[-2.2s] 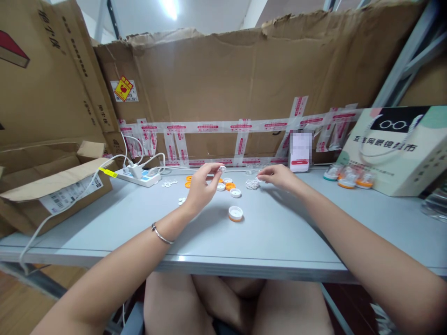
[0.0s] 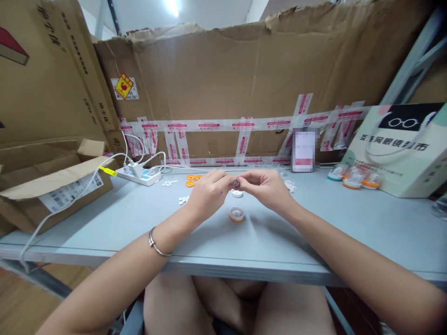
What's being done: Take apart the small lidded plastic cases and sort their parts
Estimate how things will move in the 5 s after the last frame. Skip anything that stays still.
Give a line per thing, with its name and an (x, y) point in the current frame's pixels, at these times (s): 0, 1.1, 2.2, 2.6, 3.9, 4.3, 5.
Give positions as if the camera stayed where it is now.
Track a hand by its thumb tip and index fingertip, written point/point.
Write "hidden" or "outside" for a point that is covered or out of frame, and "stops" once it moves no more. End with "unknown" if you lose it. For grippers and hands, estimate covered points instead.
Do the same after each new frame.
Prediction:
orange round case lid: (237, 220) (237, 220) (237, 220) (237, 220) hidden (229, 217) (229, 216)
white round screw cap: (237, 213) (237, 213) (237, 213) (237, 213) (235, 208) (229, 190) (222, 192)
white lens holder stem: (235, 182) (236, 183) (236, 179) (270, 165) hidden hidden hidden
left hand: (232, 182)/(236, 184) (233, 185)/(237, 186) (236, 184)/(236, 178) (236, 185)/(233, 179) (238, 221)/(231, 212) (228, 223)/(229, 214) (229, 224)/(228, 214)
right hand: (236, 181)/(232, 183) (234, 181)/(234, 185) (241, 178)/(239, 178) (268, 166)/(269, 166) (235, 217)/(234, 207) (230, 193)/(226, 188) (232, 200)/(235, 186)

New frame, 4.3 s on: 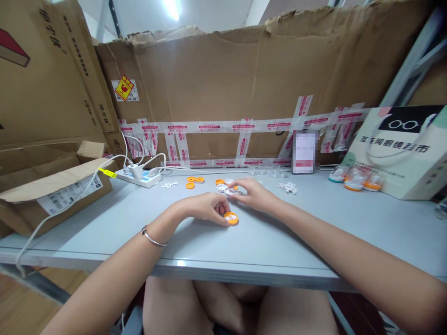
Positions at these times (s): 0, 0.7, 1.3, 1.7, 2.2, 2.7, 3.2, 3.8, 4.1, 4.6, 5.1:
orange round case lid: (231, 220) (231, 219) (231, 217) (231, 218) (232, 219) (233, 218) (232, 219) (229, 217) (229, 216) (229, 210) (229, 211)
small white gear: hidden hidden hidden hidden (235, 218) (235, 218) hidden hidden hidden hidden (186, 201)
left hand: (230, 226)/(231, 216) (232, 226)/(230, 216) (230, 217)/(229, 215) (229, 214)/(232, 218) (199, 194)/(202, 196) (182, 200)/(183, 203) (236, 220)/(239, 223) (231, 216)/(236, 220) (232, 212)/(235, 219) (235, 216)/(234, 217) (183, 197)/(182, 201)
right hand: (231, 195)/(228, 190) (234, 202)/(237, 188) (231, 226)/(233, 215) (235, 228)/(230, 217) (236, 229)/(231, 217) (236, 228)/(230, 216) (236, 227)/(232, 218) (234, 223)/(229, 215) (234, 223)/(229, 215) (235, 223)/(232, 215) (232, 217)/(226, 209)

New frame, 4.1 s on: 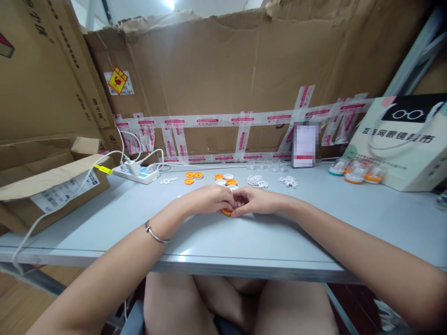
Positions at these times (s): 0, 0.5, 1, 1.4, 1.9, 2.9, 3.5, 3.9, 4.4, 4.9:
orange round case lid: (227, 211) (227, 206) (228, 206) (228, 205) (230, 205) (230, 205) (228, 207) (229, 207) (230, 202) (234, 190)
left hand: (230, 207)/(233, 214) (234, 211)/(232, 212) (180, 193)/(180, 197) (197, 188)/(198, 192) (227, 202)/(225, 204) (230, 204)/(225, 205) (209, 191)/(211, 192) (160, 191)/(159, 193) (164, 185)/(163, 189) (232, 194)/(234, 198)
right hand: (233, 218)/(227, 210) (233, 218)/(231, 210) (231, 212)/(224, 204) (231, 212)/(224, 204) (230, 211)/(230, 207) (231, 211)/(231, 207) (231, 213)/(224, 204) (231, 213)/(226, 204) (232, 210)/(228, 200) (234, 197)/(227, 191)

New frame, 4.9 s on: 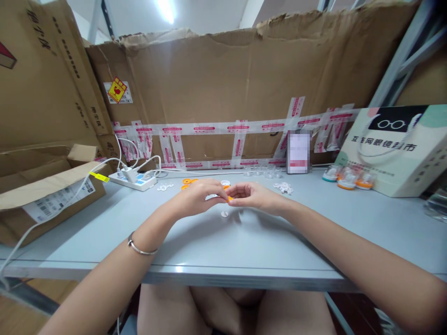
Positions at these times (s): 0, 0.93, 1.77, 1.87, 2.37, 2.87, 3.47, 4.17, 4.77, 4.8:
orange round case lid: (229, 198) (198, 189) (194, 189) stops
larger white gear: (224, 214) (224, 214) (224, 216) (224, 216) (176, 169) (172, 182) hidden hidden hidden hidden
orange and white case base: (346, 185) (346, 185) (336, 188) (335, 188) (332, 189) (291, 206) (249, 216) (230, 209) stops
clear plastic case cup: (349, 176) (349, 176) (338, 178) (337, 178) (333, 179) (291, 195) (249, 204) (231, 199) stops
white lens basket holder: hidden hidden hidden hidden hidden (290, 197) (248, 207) (230, 200) stops
left hand: (227, 202)/(229, 206) (206, 190)/(208, 190) (225, 218)/(229, 220) (225, 216)/(230, 218) (174, 171)/(178, 172) (169, 186)/(173, 183) (177, 181)/(178, 178) (234, 215)/(228, 209) (232, 219)/(228, 208) (232, 219)/(229, 208)
right hand: (229, 205)/(223, 199) (233, 197)/(232, 197) (335, 168)/(342, 160) (336, 168)/(340, 160) (327, 179)/(326, 179) (287, 198)/(287, 191) (244, 211)/(247, 203) (223, 206)/(224, 203) (224, 208)/(222, 197) (225, 208)/(221, 199)

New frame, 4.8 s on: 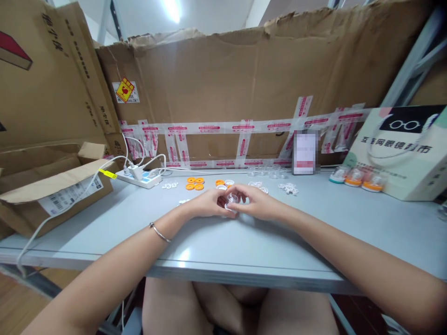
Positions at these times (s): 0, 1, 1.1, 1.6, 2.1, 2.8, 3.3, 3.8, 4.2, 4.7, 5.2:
clear plastic case cup: (233, 198) (230, 201) (231, 201) (229, 200) (229, 200) (270, 174) (269, 176) hidden hidden hidden hidden
white lens basket holder: (232, 200) (230, 202) (230, 203) (230, 201) (230, 202) (229, 203) (229, 203) (229, 204) (229, 200) (228, 203) (229, 184)
left hand: (237, 217)/(233, 207) (234, 218)/(235, 208) (234, 218)/(234, 209) (233, 219)/(226, 210) (232, 218)/(231, 210) (232, 219)/(229, 209) (232, 219)/(229, 209) (232, 220)/(232, 207) (229, 214)/(231, 198) (228, 208)/(233, 208) (232, 190)/(233, 182)
right hand: (229, 206)/(226, 198) (229, 210)/(227, 201) (232, 209)/(225, 201) (225, 209)/(228, 197) (227, 207)/(227, 203) (266, 175)/(270, 170) (274, 175)/(272, 169) (237, 203)/(240, 196) (227, 215)/(230, 206) (226, 218)/(229, 210) (228, 219)/(230, 208)

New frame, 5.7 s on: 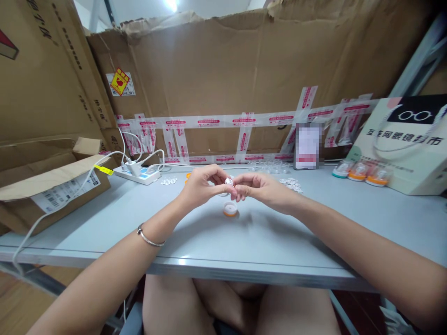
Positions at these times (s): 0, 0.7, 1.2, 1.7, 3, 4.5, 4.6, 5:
white lens basket holder: (229, 181) (229, 172) (232, 176) (234, 181) (237, 181) (232, 169) stops
left hand: (238, 191)/(228, 184) (236, 181)/(231, 175) (233, 182)/(234, 179) (233, 184)/(232, 185) (235, 184)/(236, 185) (228, 173)/(233, 167) (230, 171)/(231, 164) (234, 174)/(236, 169)
right hand: (235, 187)/(230, 190) (235, 178)/(235, 182) (236, 181)/(227, 176) (237, 187)/(225, 181) (236, 179)/(234, 183) (244, 177)/(245, 177) (239, 177)/(234, 173) (236, 174)/(238, 174)

